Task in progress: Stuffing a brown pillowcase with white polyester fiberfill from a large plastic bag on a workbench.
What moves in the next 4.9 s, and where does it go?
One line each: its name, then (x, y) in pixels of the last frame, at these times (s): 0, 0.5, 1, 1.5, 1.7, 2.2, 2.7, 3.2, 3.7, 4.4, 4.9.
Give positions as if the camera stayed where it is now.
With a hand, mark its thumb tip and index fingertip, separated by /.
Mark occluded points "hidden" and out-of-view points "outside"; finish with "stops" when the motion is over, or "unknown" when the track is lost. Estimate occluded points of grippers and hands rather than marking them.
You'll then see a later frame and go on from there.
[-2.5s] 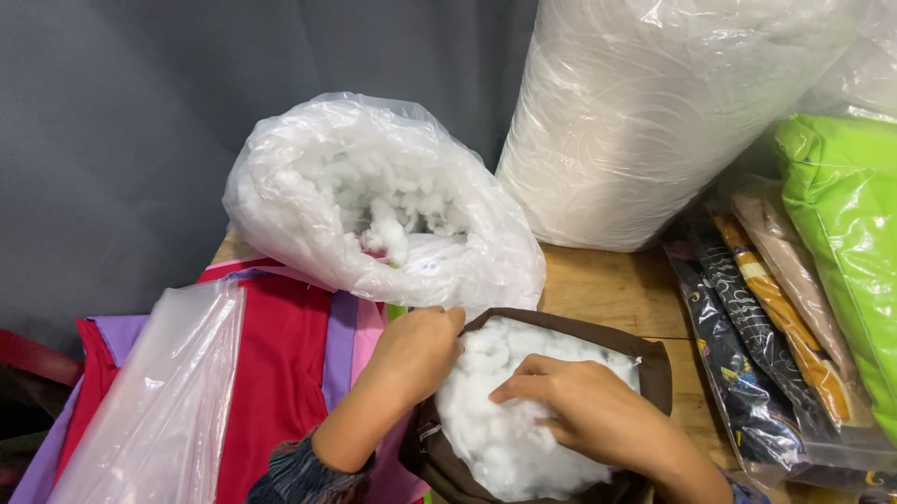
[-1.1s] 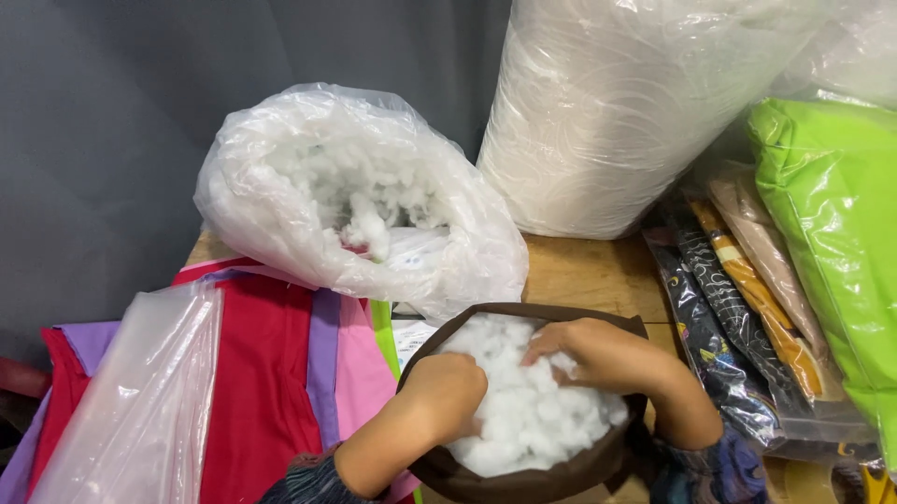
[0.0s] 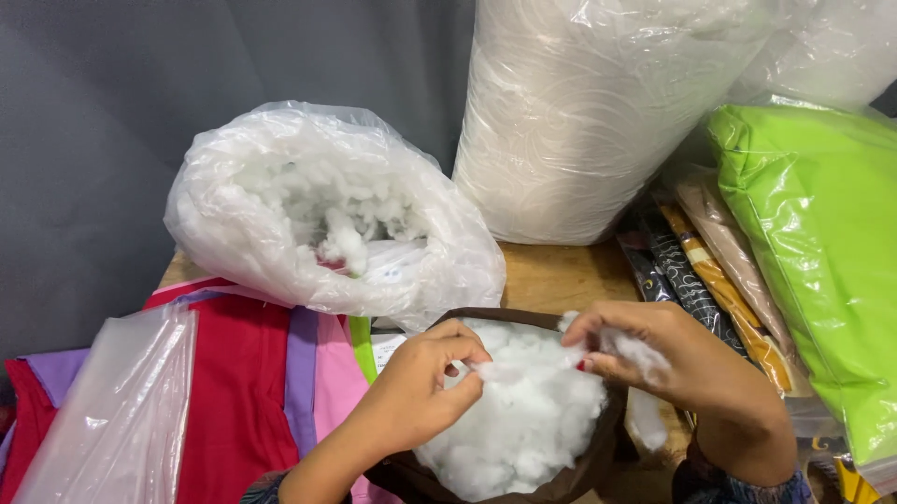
white fiberfill clump: (610, 350) (582, 345) (546, 356) (514, 379) hidden hidden hidden hidden hidden hidden hidden
white fiberfill clump: hidden hidden hidden hidden hidden hidden (516, 351) (525, 344) (508, 352) (517, 356) (532, 338)
left hand: (475, 379)/(487, 387) (513, 411)/(514, 339) (475, 377)/(481, 338) (483, 404)/(484, 357) (494, 420)/(484, 370) (492, 410)/(479, 373) (515, 386)/(502, 342) (482, 360)/(475, 361) (485, 365)/(484, 327) (482, 376)/(477, 337) (467, 365)/(463, 331)
right hand: (578, 372)/(570, 351) (555, 363)/(544, 332) (543, 368)/(544, 370) (526, 404)/(490, 362) (523, 404)/(484, 372) (546, 366)/(521, 333) (537, 351)/(525, 320) (581, 329)/(573, 303) (522, 385)/(504, 335) (556, 341)/(545, 337) (596, 314)/(591, 306)

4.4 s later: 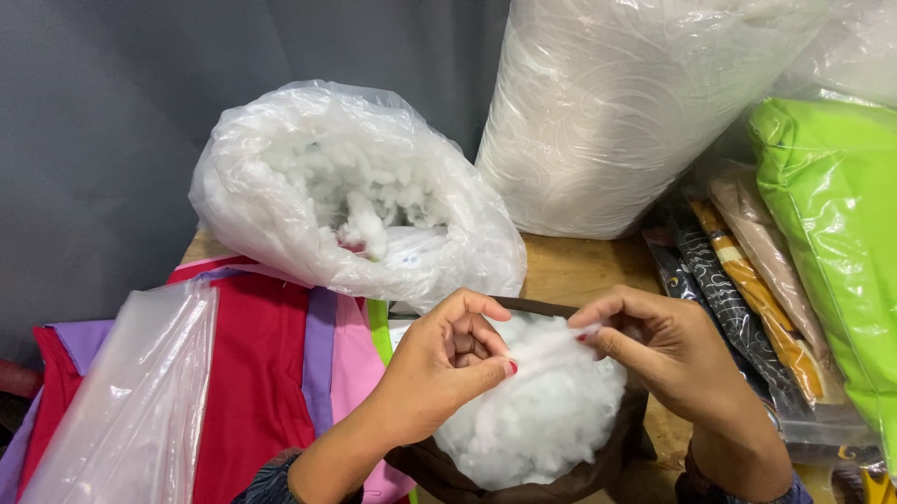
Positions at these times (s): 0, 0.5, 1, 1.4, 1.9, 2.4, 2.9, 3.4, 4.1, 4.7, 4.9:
white fiberfill clump: (547, 347) (563, 329) (611, 307) hidden hidden hidden hidden hidden hidden hidden hidden
white fiberfill clump: hidden hidden hidden hidden hidden hidden hidden hidden (382, 210) (396, 222) (407, 228)
left hand: (511, 365)/(506, 326) (496, 353)/(493, 319) (465, 329)/(477, 322) (499, 432)/(497, 398) (483, 429)/(469, 407) (540, 454)/(514, 340) (527, 457)/(510, 351) (434, 295)/(415, 276) (390, 221)/(389, 227) (384, 228)/(379, 181) (392, 238)/(402, 203)
right hand: (587, 334)/(575, 329) (630, 308)/(625, 300) (638, 323)/(629, 312) (538, 419)/(509, 356) (568, 370)/(532, 341) (527, 431)/(507, 331) (514, 438)/(499, 343) (438, 312)/(418, 257) (385, 224)/(396, 220) (416, 225)/(407, 203) (426, 217)/(418, 208)

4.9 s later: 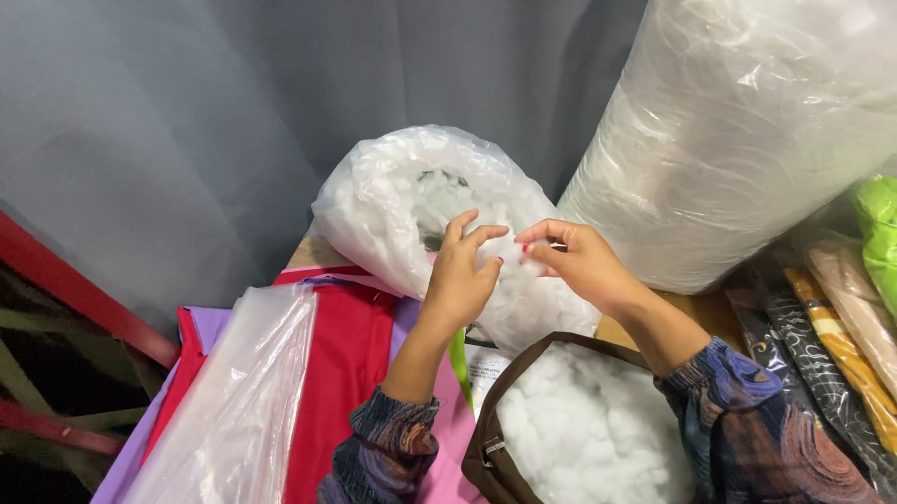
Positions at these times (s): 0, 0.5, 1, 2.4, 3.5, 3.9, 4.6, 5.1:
white fiberfill clump: (507, 258) (571, 287) (632, 340) (759, 372) (686, 364) (579, 336) (597, 338) (612, 329)
left hand: (494, 266)/(506, 235) (523, 289)/(540, 256) (595, 338)/(594, 280) (537, 343)/(547, 352) (657, 410)/(650, 399) (575, 337)/(564, 341) (607, 348)/(600, 344) (557, 307)/(570, 306)
right hand: (527, 249)/(518, 241) (633, 272)/(626, 264) (601, 344)/(593, 329) (801, 371)/(793, 354) (681, 363)/(668, 346) (680, 420)/(655, 397) (625, 366)/(607, 330) (698, 350)/(698, 350)

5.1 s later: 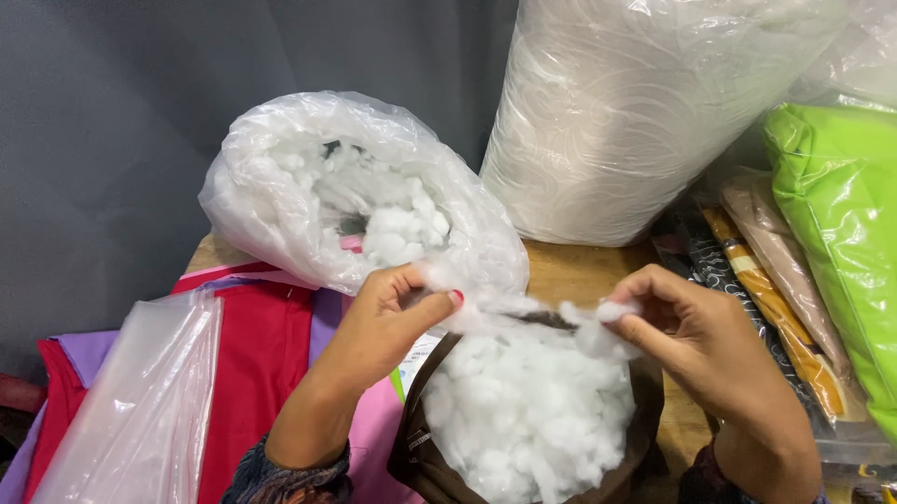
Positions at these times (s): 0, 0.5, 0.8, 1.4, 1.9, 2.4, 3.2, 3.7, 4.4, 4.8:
white fiberfill clump: (521, 311) (548, 352) (533, 351) (531, 331) (544, 347) (698, 351) hidden hidden hidden hidden
white fiberfill tuft: hidden hidden hidden hidden hidden hidden hidden hidden (488, 397) (506, 402)
left hand: (458, 296)/(474, 292) (519, 377)/(501, 350) (522, 336)/(519, 338) (533, 345)/(514, 309) (522, 347)/(513, 344) (438, 301)/(429, 303) (474, 415)/(475, 423) (556, 391)/(545, 362) (473, 423)/(502, 365) (508, 414)/(497, 330)
right hand: (610, 320)/(611, 321) (585, 349)/(573, 319) (552, 360)/(539, 336) (548, 342)/(567, 340) (575, 354)/(568, 348) (758, 358)/(755, 339) (604, 418)/(543, 382) (589, 471)/(549, 386) (545, 437)/(518, 368) (529, 425)/(501, 370)

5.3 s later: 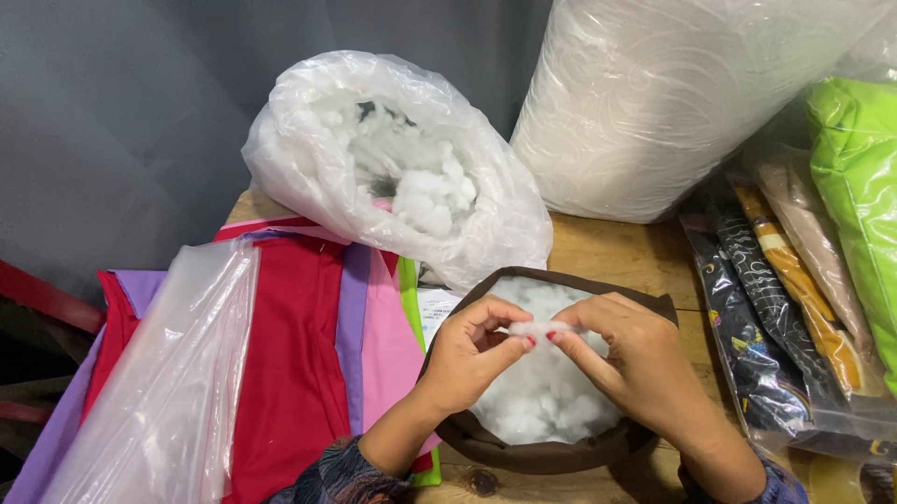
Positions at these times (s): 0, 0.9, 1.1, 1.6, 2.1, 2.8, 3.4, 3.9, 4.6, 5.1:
white fiberfill tuft: (541, 332) (478, 307) (441, 271) (559, 321) (565, 335) hidden hidden hidden hidden hidden
left hand: (531, 341)/(529, 324) (490, 308)/(484, 299) (431, 273)/(414, 275) (523, 345)/(534, 329) (528, 346)/(518, 354) (534, 386)/(547, 359) (509, 434)/(520, 350) (557, 360)/(551, 322) (547, 385)/(534, 336) (541, 360)/(530, 313)
right hand: (554, 336)/(557, 334) (559, 387)/(563, 383) (549, 363)/(559, 366) (589, 324)/(584, 332) (598, 332)/(594, 322) (557, 392)/(541, 347) (574, 409)/(539, 337) (590, 371)/(570, 324) (553, 382)/(548, 339) (551, 354)/(549, 311)

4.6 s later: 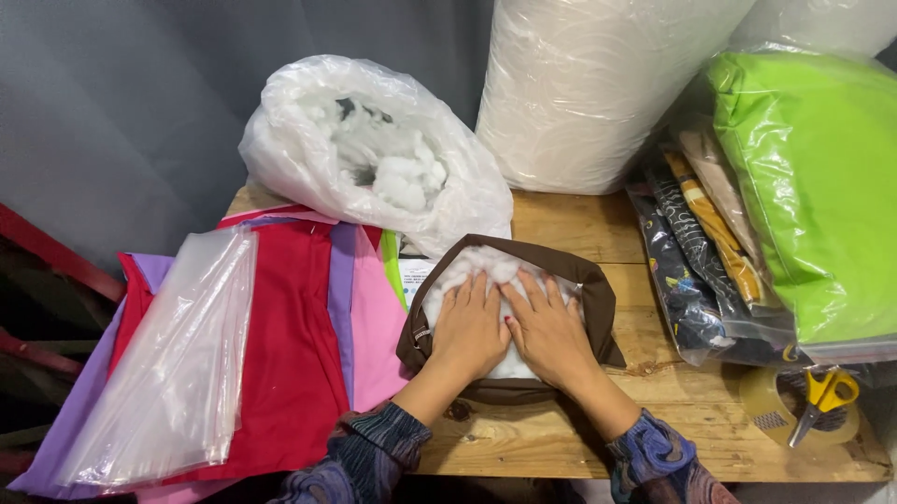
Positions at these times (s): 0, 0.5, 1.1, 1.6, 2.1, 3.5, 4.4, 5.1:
white fiberfill clump: hidden hidden hidden hidden hidden (393, 155) (510, 209) (473, 218)
left hand: (505, 324)/(494, 286) (499, 303)/(490, 267) (497, 313)/(490, 265) (498, 300)/(486, 245) (392, 174)/(386, 152) (379, 144)/(381, 129) (471, 190)/(487, 182) (470, 232)/(481, 211)
right hand: (510, 320)/(506, 286) (508, 298)/(507, 264) (513, 305)/(507, 265) (507, 291)/(497, 252) (418, 174)/(412, 147) (413, 131)/(408, 126) (541, 235)/(529, 191) (539, 238)/(530, 198)

